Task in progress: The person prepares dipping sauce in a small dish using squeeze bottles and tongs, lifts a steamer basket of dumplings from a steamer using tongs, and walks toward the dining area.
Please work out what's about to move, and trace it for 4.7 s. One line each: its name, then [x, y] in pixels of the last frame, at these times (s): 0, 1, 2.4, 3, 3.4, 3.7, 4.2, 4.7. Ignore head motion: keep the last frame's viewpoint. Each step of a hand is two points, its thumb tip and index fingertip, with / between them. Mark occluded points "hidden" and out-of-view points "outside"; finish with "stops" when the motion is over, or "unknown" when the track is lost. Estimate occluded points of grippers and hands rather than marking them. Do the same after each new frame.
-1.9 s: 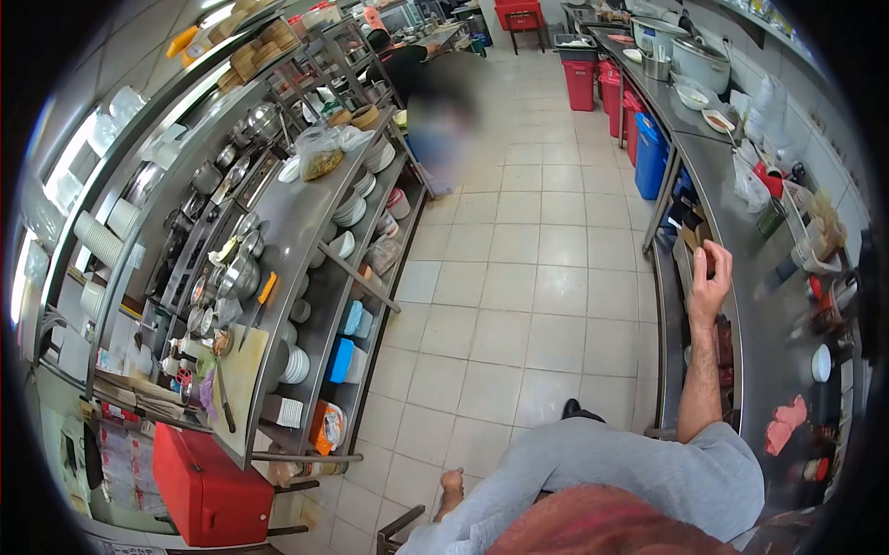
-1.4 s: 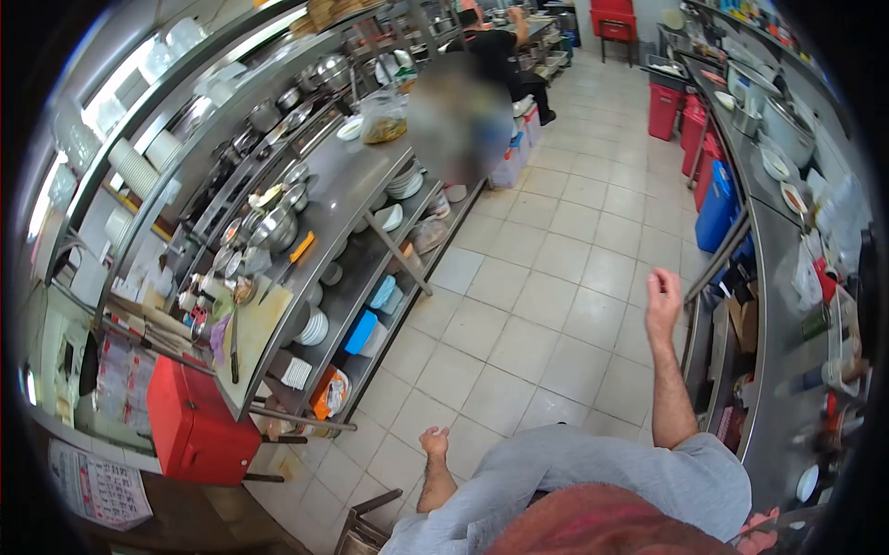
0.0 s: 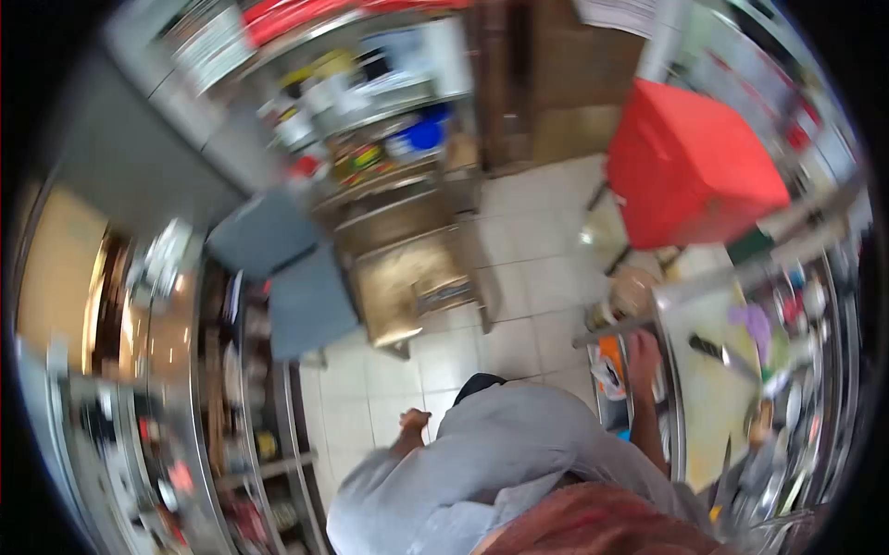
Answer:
left hand: [432, 417]/[421, 413] [512, 181]/[509, 185] [651, 85]/[651, 86] [658, 104]/[655, 104] [702, 125]/[701, 125] [714, 136]/[711, 135] [758, 193]/[757, 195] [786, 256]/[785, 260]
right hand: [634, 337]/[637, 332] [716, 139]/[728, 137] [745, 129]/[757, 138] [755, 143]/[763, 148] [758, 166]/[762, 174] [756, 167]/[758, 173] [760, 165]/[759, 166] [842, 218]/[846, 218]

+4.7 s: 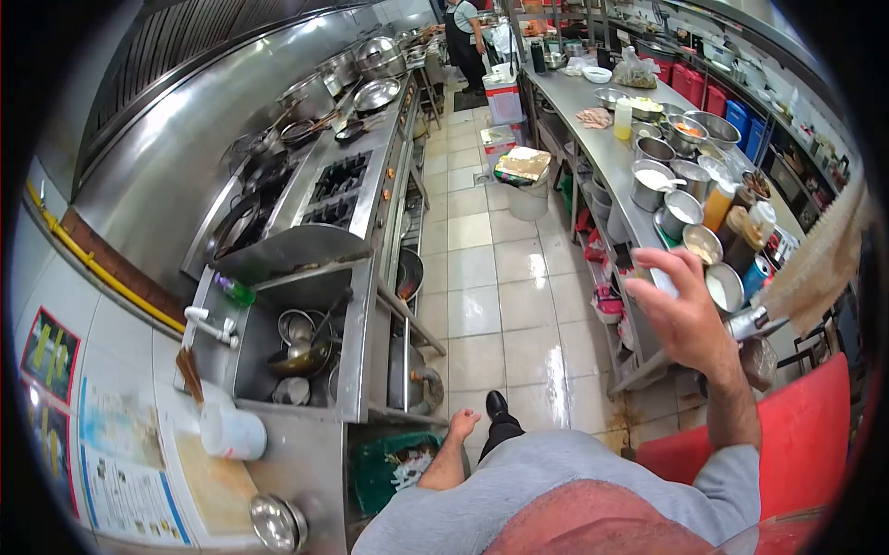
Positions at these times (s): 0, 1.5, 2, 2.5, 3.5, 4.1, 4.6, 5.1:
long metal tongs: hidden [512, 54] [512, 54] [512, 54] [503, 45] [494, 40] [493, 37] [478, 27]
left hand: [480, 413]/[471, 410] [432, 215]/[429, 221] [425, 141]/[423, 145] [430, 127]/[429, 131] [438, 73]/[438, 75] [448, 45]/[449, 44] [466, 45]/[469, 44] [463, 34]/[467, 31]
right hand: [651, 304]/[636, 284] [464, 104]/[463, 104] [483, 72]/[486, 69] [508, 44]/[518, 42] [504, 35]/[507, 36] [492, 35]/[495, 35] [488, 32]/[492, 32] [469, 24]/[475, 22]

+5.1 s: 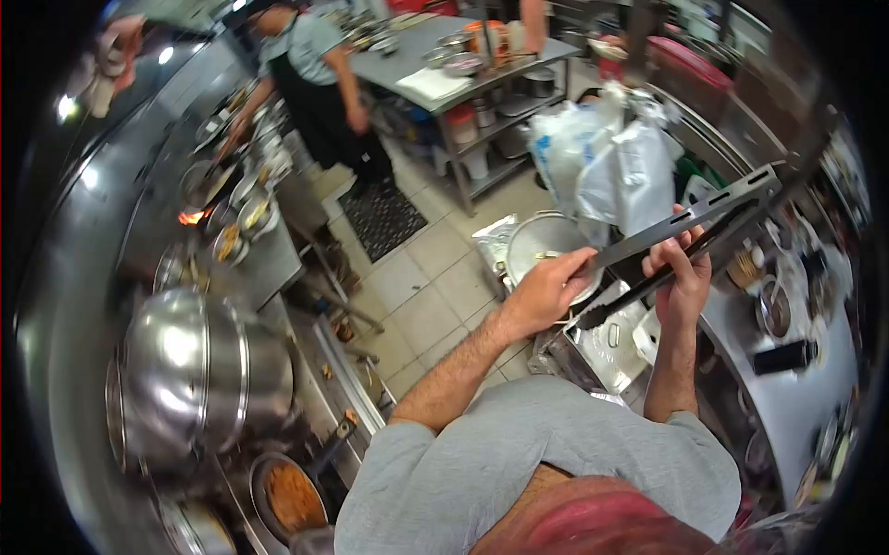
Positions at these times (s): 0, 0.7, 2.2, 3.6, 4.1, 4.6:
long metal tongs: [681, 246] [428, 209] [161, 227] [146, 202] [228, 131] [505, 167]
domed steel steamer lid: [171, 369] [180, 358] [142, 440] [143, 420] [170, 358] [173, 355]
bamboo basket of dumplings: hidden hidden [174, 338] [139, 286] [200, 223] [384, 229]
left hand: [587, 282]/[593, 250] [134, 326]/[120, 315] [87, 446]/[87, 453] [84, 430]/[84, 437] [106, 340]/[101, 346] [123, 333]/[112, 332]
right hand: [666, 244]/[674, 208] [402, 211]/[404, 212] [145, 164]/[138, 194] [116, 153]/[126, 156] [200, 114]/[214, 123] [462, 141]/[475, 162]

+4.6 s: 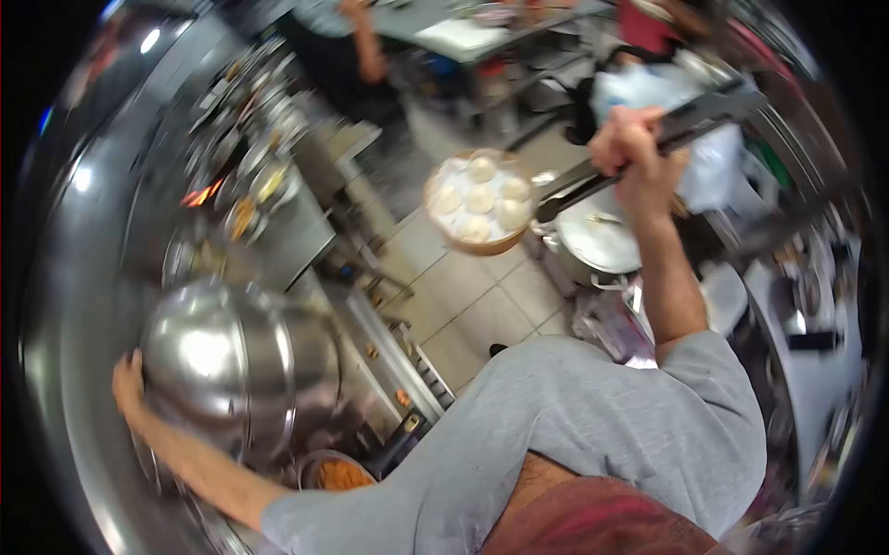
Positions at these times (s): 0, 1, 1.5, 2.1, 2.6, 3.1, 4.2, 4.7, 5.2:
long metal tongs: [646, 146] hidden hidden [814, 368] [799, 324] [789, 291] [754, 279] hidden hidden
bamboo basket of dumplings: [481, 201] [813, 434] [840, 416] [839, 427] [839, 427] [839, 427] hidden hidden hidden
left hand: [137, 353]/[123, 353] [688, 221]/[683, 190] unknown

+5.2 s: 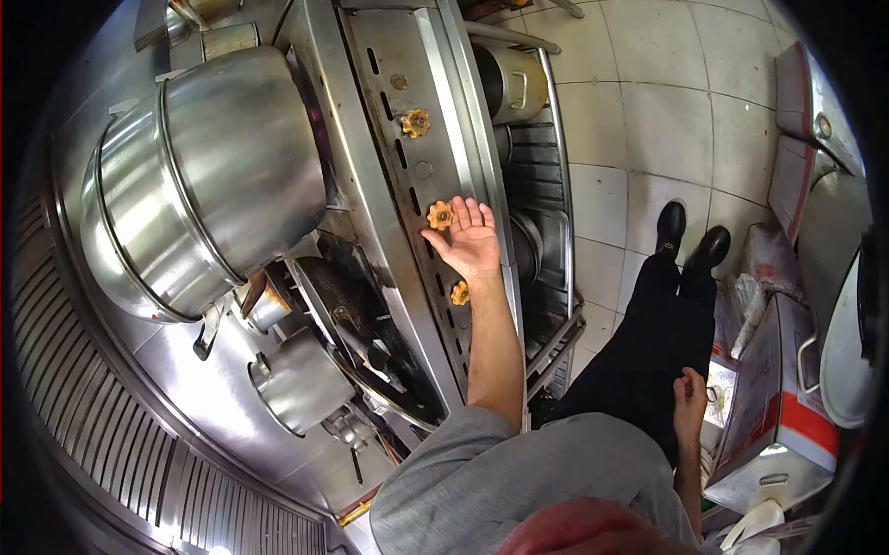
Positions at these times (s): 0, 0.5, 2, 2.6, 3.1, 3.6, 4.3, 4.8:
left hand: [422, 233]/[452, 203] [427, 230]/[448, 200] [424, 232]/[447, 227] [425, 224]/[447, 208] [424, 233]/[444, 224] [426, 224]/[448, 209] [432, 224]/[460, 220] [838, 315]/[834, 261]
right hand: [680, 381]/[685, 370] [685, 367]/[690, 358] [694, 365]/[698, 355] [694, 363]/[698, 354] [697, 358]/[701, 349] [701, 359]/[706, 349] [698, 401]/[706, 393] [647, 484]/[654, 481]

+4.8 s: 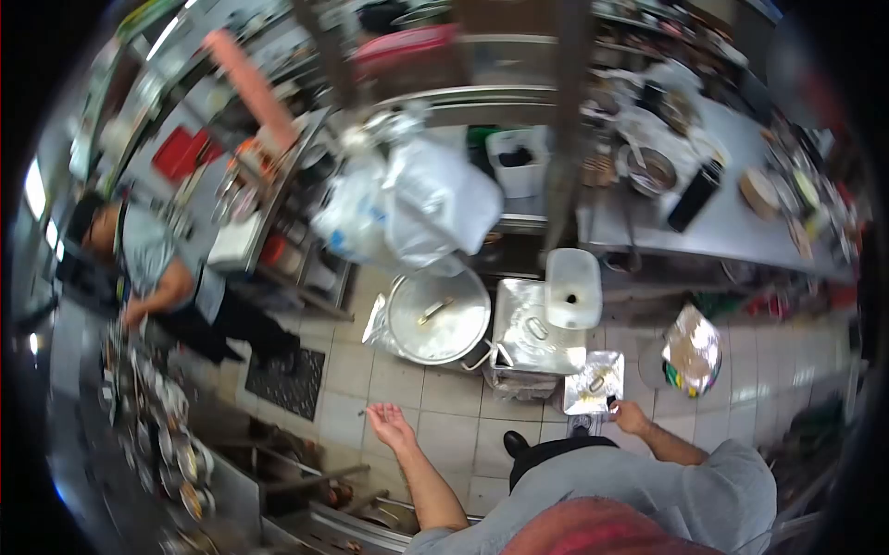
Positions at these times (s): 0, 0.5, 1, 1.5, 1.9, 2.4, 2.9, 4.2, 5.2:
bamboo basket of dumplings: [760, 193] [760, 193] [760, 193] [762, 184] [811, 196] hidden hidden hidden hidden
left hand: [366, 410]/[374, 403] [734, 310]/[728, 301] [780, 248]/[770, 231] [767, 187]/[749, 188] [816, 202]/[808, 200] unknown
right hand: [609, 417]/[611, 411] [707, 435]/[708, 430] [760, 442]/[759, 440] [776, 447]/[775, 449] [789, 434]/[788, 435] [841, 365]/[840, 367] [828, 401]/[827, 402] [862, 335]/[862, 339] [851, 233]/[850, 234]

